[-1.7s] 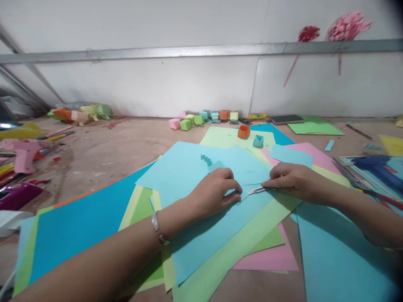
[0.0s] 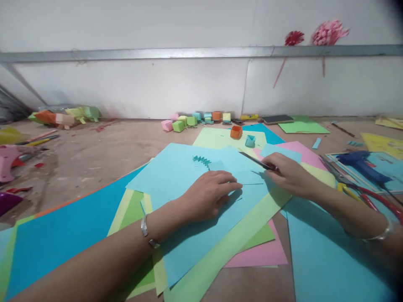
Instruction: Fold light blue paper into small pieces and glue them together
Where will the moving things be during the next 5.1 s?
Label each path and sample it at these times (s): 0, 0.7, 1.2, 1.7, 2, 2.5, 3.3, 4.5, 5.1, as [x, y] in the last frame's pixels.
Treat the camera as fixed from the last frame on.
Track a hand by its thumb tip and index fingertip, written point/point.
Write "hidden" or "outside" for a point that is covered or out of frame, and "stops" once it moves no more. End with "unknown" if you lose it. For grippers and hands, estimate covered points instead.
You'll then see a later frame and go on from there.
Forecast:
slim metal craft knife: [257, 161] [253, 177] [254, 179] [295, 141] [301, 151] [309, 167] stops
light blue paper strip: [219, 168] hidden hidden hidden hidden [233, 188] [221, 153] [226, 201] [224, 205]
light blue paper offcut: [248, 174] [252, 183] [246, 179] [281, 152] [278, 149] [294, 155] stops
left hand: [227, 194]/[242, 189] [231, 201]/[241, 197] [233, 202]/[241, 197] [233, 202]/[240, 198] [230, 198]/[241, 192] [220, 187]/[236, 182] [210, 156]/[210, 160] [212, 204]/[213, 206] [210, 204]/[202, 217]
right hand: [267, 168]/[262, 169] [263, 181]/[259, 178] [257, 189]/[259, 183] [292, 154]/[290, 153] [283, 159]/[281, 160] [243, 200]/[248, 206] [249, 190]/[240, 190] [243, 200]/[244, 208] [247, 202]/[247, 218]

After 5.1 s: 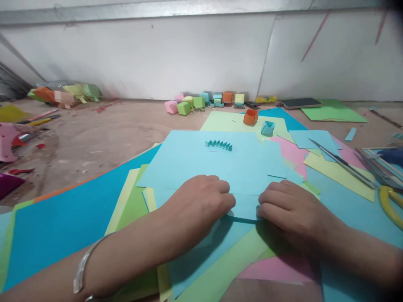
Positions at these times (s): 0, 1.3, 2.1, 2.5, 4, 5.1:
light blue paper strip: [243, 211] [244, 211] [253, 194] [248, 198] [249, 186] [245, 191]
left hand: [221, 202]/[212, 217] [217, 214]/[212, 231] [228, 194]/[231, 205] [220, 199]/[217, 215] [236, 182]/[230, 190] [221, 190]/[223, 194]
right hand: [268, 204]/[265, 221] [268, 225]/[275, 241] [276, 192]/[272, 205] [273, 191]/[278, 206] [274, 180]/[274, 188] [268, 185]/[265, 192]

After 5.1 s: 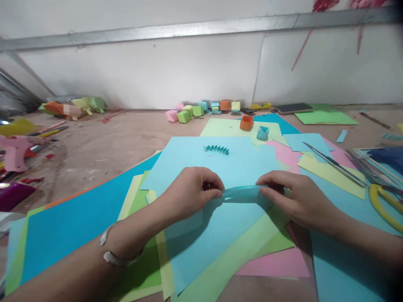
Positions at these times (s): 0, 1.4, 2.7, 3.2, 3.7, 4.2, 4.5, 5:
light blue paper strip: [241, 193] [238, 204] [235, 202] [237, 202] [242, 204] [238, 204] [236, 204] [241, 203]
left hand: [219, 192]/[221, 196] [215, 200]/[217, 207] [214, 199]/[216, 204] [220, 206]/[228, 218] [211, 211]/[224, 221] [190, 209]/[183, 223] [220, 207]/[220, 204] [212, 206]/[215, 209]
right hand: [262, 186]/[260, 193] [260, 196]/[259, 207] [259, 198]/[256, 208] [249, 213]/[250, 216] [279, 220]/[281, 238] unknown

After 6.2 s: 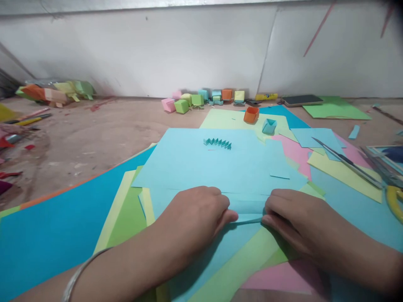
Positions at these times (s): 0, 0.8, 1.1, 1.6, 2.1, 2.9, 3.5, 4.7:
left hand: [230, 214]/[214, 225] [225, 212]/[214, 225] [225, 212]/[216, 223] [223, 217]/[211, 226] [219, 217]/[207, 225] [217, 220]/[214, 230] [214, 229]/[213, 245] unknown
right hand: [267, 214]/[277, 226] [267, 212]/[277, 224] [266, 214]/[275, 223] [268, 213]/[279, 226] [266, 216]/[288, 225] [269, 217]/[265, 228] [257, 233]/[235, 218] [294, 244]/[271, 226]

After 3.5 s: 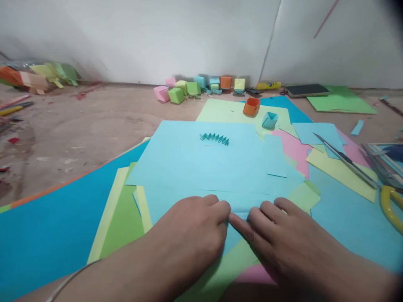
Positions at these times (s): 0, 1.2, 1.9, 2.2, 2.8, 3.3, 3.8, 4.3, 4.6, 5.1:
light blue paper strip: [238, 211] [237, 209] [247, 204] [245, 216] [251, 211] [241, 199] [243, 201] stops
right hand: [252, 231]/[231, 216] [286, 240]/[266, 222] [279, 240]/[263, 227] [301, 213]/[267, 195] [272, 229]/[256, 220] [266, 198]/[260, 204] [261, 198]/[263, 208] [261, 195]/[268, 206] stops

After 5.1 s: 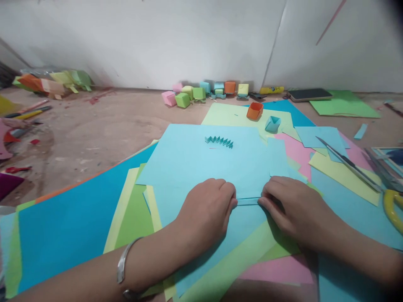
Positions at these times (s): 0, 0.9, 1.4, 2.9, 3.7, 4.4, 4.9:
left hand: [232, 198]/[227, 205] [230, 198]/[230, 204] [247, 210]/[252, 205] [216, 206]/[217, 208] [218, 202]/[211, 212] [217, 199]/[215, 206] [219, 196]/[212, 210]
right hand: [264, 195]/[271, 206] [275, 194]/[283, 200] [276, 193]/[285, 198] [274, 193]/[285, 199] [273, 194]/[285, 199] stops

